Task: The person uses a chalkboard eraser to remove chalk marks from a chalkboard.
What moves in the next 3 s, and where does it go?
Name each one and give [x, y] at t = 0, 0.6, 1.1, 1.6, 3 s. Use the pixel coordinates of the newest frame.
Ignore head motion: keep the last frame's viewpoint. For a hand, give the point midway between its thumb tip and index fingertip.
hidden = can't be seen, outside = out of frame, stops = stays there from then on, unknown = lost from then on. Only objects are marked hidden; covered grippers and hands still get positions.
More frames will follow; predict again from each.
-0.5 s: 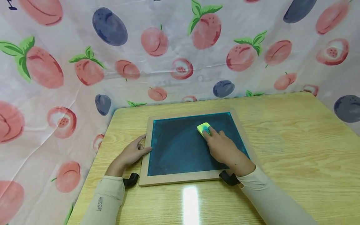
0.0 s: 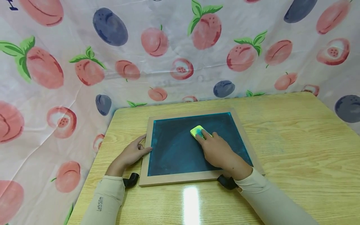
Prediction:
yellow-green chalkboard eraser: [199, 133] [169, 161] [180, 148] [219, 134] [253, 125]
right hand: [199, 140] [173, 171] [182, 158] [218, 143] [252, 129]

